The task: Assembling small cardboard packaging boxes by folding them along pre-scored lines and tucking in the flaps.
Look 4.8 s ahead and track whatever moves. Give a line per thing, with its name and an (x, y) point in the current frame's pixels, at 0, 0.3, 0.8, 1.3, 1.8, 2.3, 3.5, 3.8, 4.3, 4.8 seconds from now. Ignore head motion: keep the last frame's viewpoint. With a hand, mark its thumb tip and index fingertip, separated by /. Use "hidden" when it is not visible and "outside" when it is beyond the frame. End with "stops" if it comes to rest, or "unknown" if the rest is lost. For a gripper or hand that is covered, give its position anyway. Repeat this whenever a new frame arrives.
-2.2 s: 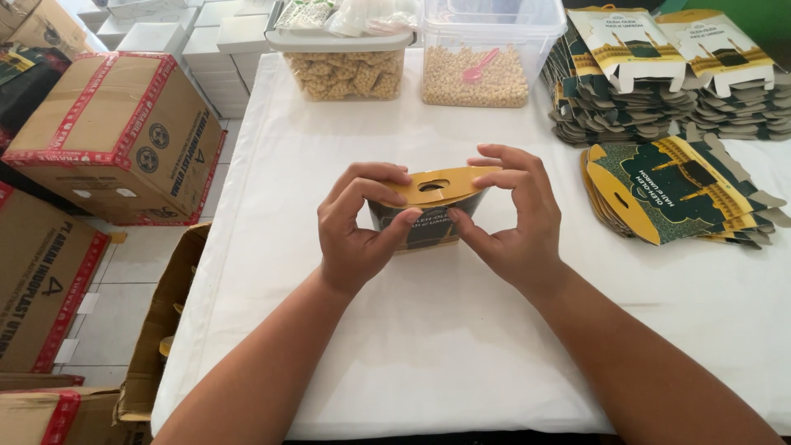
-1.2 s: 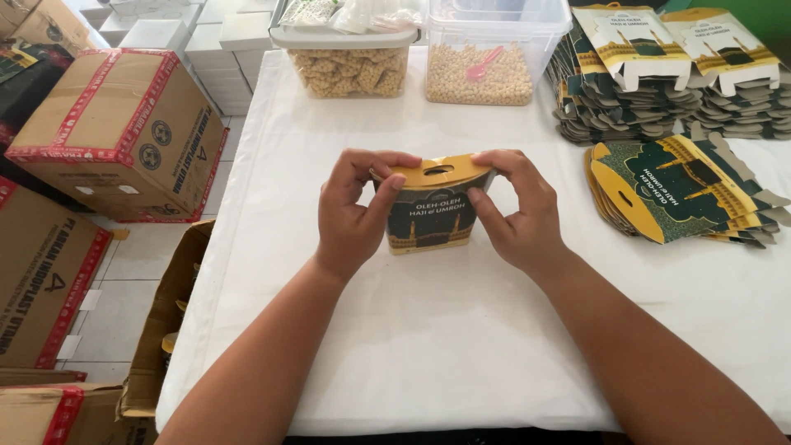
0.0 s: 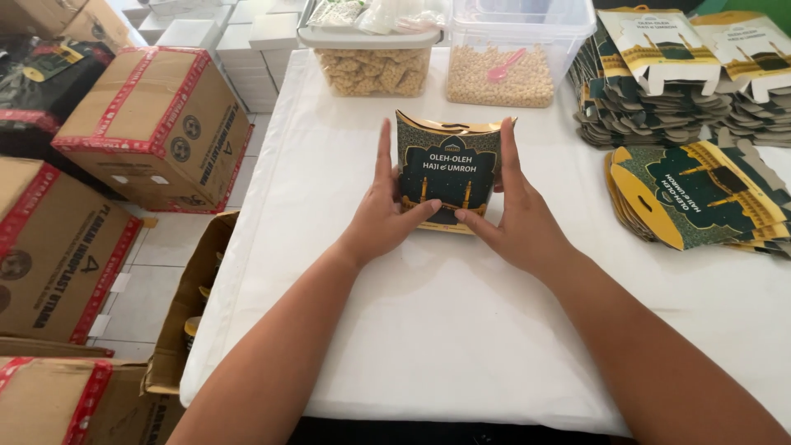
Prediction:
green and gold cardboard gift box: (447, 176) (430, 180) (191, 178) (103, 262) (203, 281) hidden hidden hidden hidden hidden
green and gold cardboard gift box: (696, 194) (696, 194) (696, 194) (696, 194) (696, 194) (696, 194) (501, 151) (415, 147) (459, 178) (449, 175)
left hand: (442, 207)/(390, 123) (422, 224)/(392, 159) (160, 218)/(140, 211) (74, 300)/(65, 296) (131, 244)/(133, 235) (390, 135)/(391, 102) (379, 150)/(440, 176) (390, 138)/(394, 137) (456, 219)/(421, 149) (463, 218)/(400, 111)
right hand: (454, 216)/(508, 120) (458, 218)/(500, 127) (460, 234)/(466, 163) (459, 233)/(455, 185) (462, 240)/(455, 204) (482, 191)/(489, 161) (510, 173)/(525, 166) (505, 161)/(490, 126) (482, 204)/(491, 139) (475, 203)/(537, 119)

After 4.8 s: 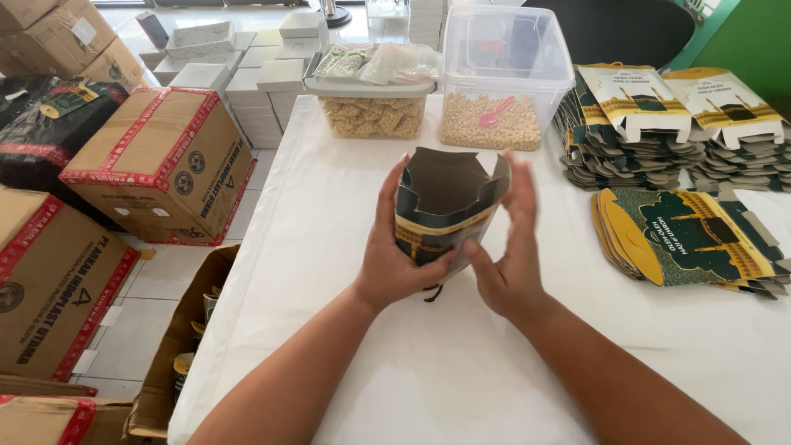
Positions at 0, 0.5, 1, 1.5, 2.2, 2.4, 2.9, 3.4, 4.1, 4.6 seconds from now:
green and gold cardboard gift box: (445, 216) (453, 231) (452, 241) (442, 232) (447, 226) (450, 230) (452, 230) (451, 230) (449, 220) (475, 213)
left hand: (458, 256)/(399, 157) (452, 278)/(411, 222) (428, 246)/(445, 231) (424, 232)/(425, 207) (454, 273)/(465, 245) (456, 269)/(465, 241) (457, 265)/(454, 247) (456, 263)/(449, 252) (411, 228)/(394, 178) (468, 260)/(472, 227)
right hand: (470, 242)/(525, 166) (480, 243)/(477, 208) (479, 244)/(455, 227) (495, 233)/(475, 207) (457, 276)/(481, 239) (461, 269)/(485, 236) (465, 261)/(465, 239) (460, 260)/(459, 244) (471, 246)/(498, 224) (500, 223)/(484, 221)

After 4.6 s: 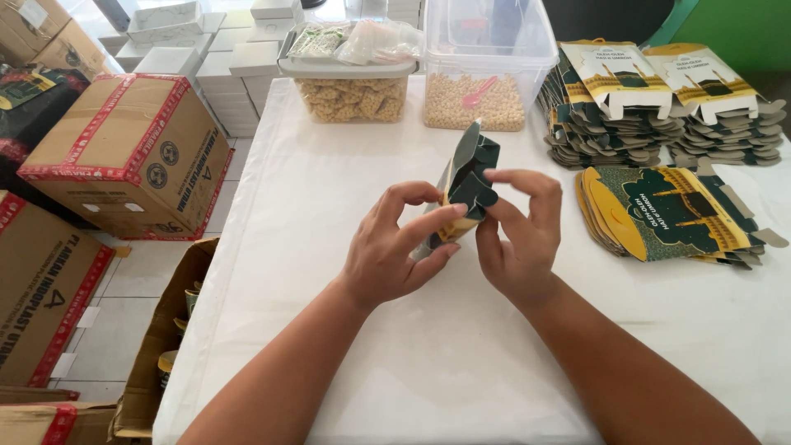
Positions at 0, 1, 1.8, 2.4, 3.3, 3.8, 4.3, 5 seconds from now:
green and gold cardboard gift box: (462, 195) (444, 205) (434, 197) (445, 204) (454, 208) (452, 209) (430, 209) (427, 209)
left hand: (456, 245)/(459, 210) (446, 246)/(449, 234) (434, 215)/(406, 172) (433, 215)/(418, 189) (446, 232)/(438, 208) (445, 230)/(433, 211) (419, 217)/(427, 207) (439, 231)/(441, 213)
right hand: (487, 206)/(471, 204) (460, 236)/(462, 228) (439, 274)/(443, 223) (474, 218)/(471, 195) (456, 210)/(461, 221) (448, 217)/(457, 215) (451, 220)/(444, 196) (446, 219)/(447, 206)

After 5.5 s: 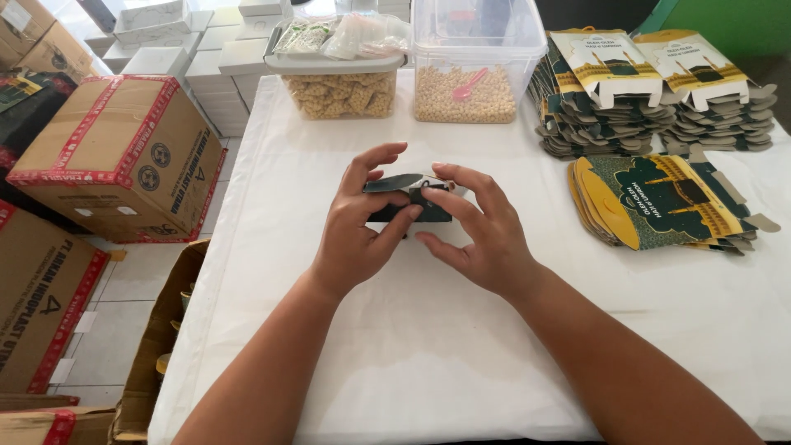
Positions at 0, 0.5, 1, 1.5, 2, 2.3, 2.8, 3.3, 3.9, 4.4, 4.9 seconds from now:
green and gold cardboard gift box: (412, 200) (418, 190) (407, 196) (418, 196) (422, 212) (448, 240) (437, 211) (440, 206) (435, 179) (437, 207) (433, 211)
left hand: (421, 208)/(412, 209) (416, 208)/(411, 178) (396, 198)/(372, 167) (406, 198)/(364, 146) (457, 277)/(423, 175) (466, 299)/(463, 231) (451, 261)/(439, 205) (449, 255)/(425, 199) (458, 256)/(432, 166) (438, 263)/(414, 195) (442, 261)/(415, 203)
right hand: (418, 232)/(423, 192) (443, 208)/(448, 183) (445, 211)/(461, 178) (427, 244)/(453, 193) (467, 289)/(445, 218) (482, 264)/(472, 187) (439, 233)/(461, 158) (451, 210)/(460, 156) (440, 211)/(479, 151) (440, 258)/(475, 162) (434, 251)/(462, 203)

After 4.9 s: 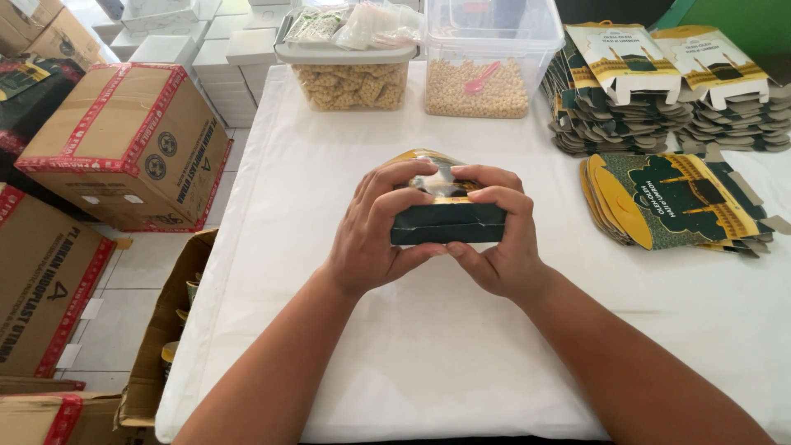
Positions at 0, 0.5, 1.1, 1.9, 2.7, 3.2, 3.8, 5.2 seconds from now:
green and gold cardboard gift box: (445, 205) (439, 172) (455, 175) (426, 193) (419, 191) (434, 195) stops
left hand: (453, 257)/(427, 197) (421, 194)/(388, 141) (415, 179)/(342, 124) (450, 224)/(389, 136) (427, 210)/(423, 142) (457, 236)/(407, 141) (392, 184)/(374, 158) (412, 192)/(387, 141)
right hand: (445, 246)/(475, 198) (462, 203)/(520, 134) (475, 180)/(517, 135) (486, 227)/(489, 129) (484, 190)/(488, 184) (481, 206)/(494, 154) (453, 202)/(478, 157) (458, 201)/(492, 147)

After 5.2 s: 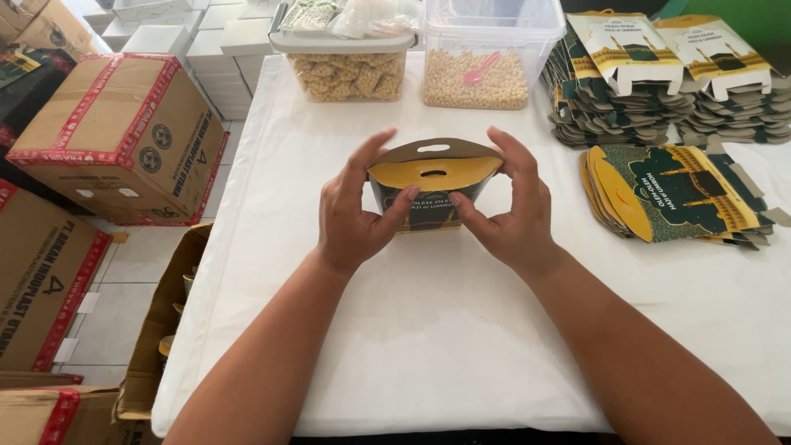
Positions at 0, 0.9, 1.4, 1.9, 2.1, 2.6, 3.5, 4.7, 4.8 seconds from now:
green and gold cardboard gift box: (433, 189) (436, 202) (436, 200) (434, 170) (435, 171) (413, 181) (194, 354) hidden hidden
left hand: (411, 184)/(385, 132) (415, 179)/(403, 192) (403, 182)/(388, 138) (404, 182)/(377, 115) (406, 183)/(379, 114) (398, 228)/(365, 169) (181, 378)/(170, 371) (433, 219)/(432, 193) (433, 219)/(432, 194)
right hand: (457, 194)/(493, 139) (479, 189)/(467, 175) (489, 185)/(485, 187) (439, 185)/(499, 105) (440, 187)/(500, 107) (415, 246)/(427, 192) (436, 240)/(425, 209) (630, 248)/(644, 178) (658, 266)/(681, 191)

